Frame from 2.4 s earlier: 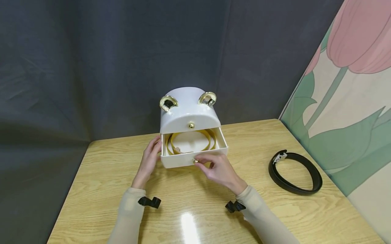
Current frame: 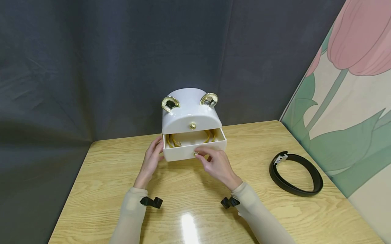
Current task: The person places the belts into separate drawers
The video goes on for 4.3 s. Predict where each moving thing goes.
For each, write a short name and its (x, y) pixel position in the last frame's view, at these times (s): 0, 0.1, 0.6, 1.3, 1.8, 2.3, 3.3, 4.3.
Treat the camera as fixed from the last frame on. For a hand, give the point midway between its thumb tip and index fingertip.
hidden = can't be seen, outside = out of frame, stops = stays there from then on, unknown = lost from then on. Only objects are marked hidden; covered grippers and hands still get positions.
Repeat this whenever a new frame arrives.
white rectangular drawer with gold knob: (194, 148) (194, 148) (194, 147) (193, 146) (193, 145) (193, 145) (192, 141) (191, 139)
right hand: (200, 154) (200, 154) (199, 153) (199, 151) (199, 150) (198, 148) (197, 144) (196, 141)

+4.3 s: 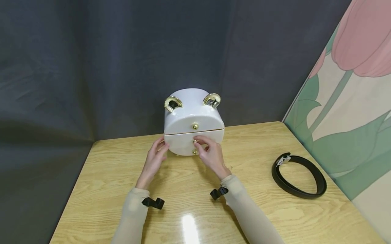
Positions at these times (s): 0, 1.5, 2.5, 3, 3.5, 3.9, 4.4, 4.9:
right hand: (198, 141) (199, 142) (198, 153) stops

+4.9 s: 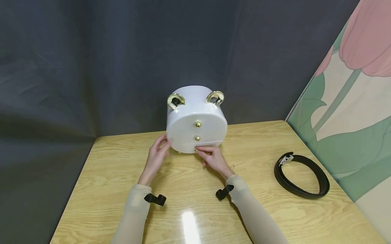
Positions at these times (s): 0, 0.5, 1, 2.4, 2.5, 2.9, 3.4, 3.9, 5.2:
white curved drawer with gold knob: (194, 148) (194, 148) (195, 148) (197, 151) (197, 151) (197, 152) (197, 153) (198, 155) (199, 158)
right hand: (200, 150) (200, 150) (201, 152) (201, 158) (201, 158) (201, 159) (202, 163) (203, 165) (203, 171)

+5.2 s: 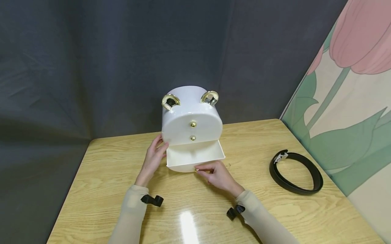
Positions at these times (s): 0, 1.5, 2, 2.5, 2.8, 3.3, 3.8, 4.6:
right hand: (200, 171) (205, 172) (214, 174) (222, 172) (228, 169) (235, 167) (244, 162) (259, 159)

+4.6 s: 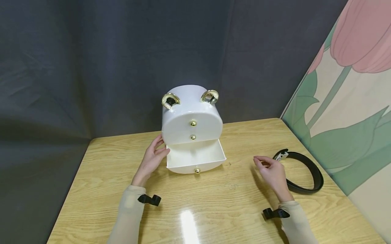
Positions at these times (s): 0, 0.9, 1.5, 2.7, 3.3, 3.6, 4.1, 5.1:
coiled black belt: (298, 172) (298, 172) (297, 172) (297, 171) (297, 171) (297, 170) (291, 163) (269, 150)
right hand: (259, 158) (276, 156) (281, 159) (281, 160) (280, 161) (280, 161) (279, 156) (270, 157)

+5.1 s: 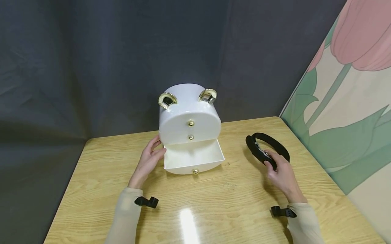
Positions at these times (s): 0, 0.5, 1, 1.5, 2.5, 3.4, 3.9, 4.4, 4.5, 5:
coiled black belt: (268, 150) (256, 150) (246, 151) (235, 150) (212, 157) (200, 159) (198, 157) (195, 157) (195, 157) (192, 155)
right hand: (270, 156) (261, 157) (253, 160) (244, 161) (223, 168) (208, 168) (205, 164) (203, 163) (204, 162) (201, 160)

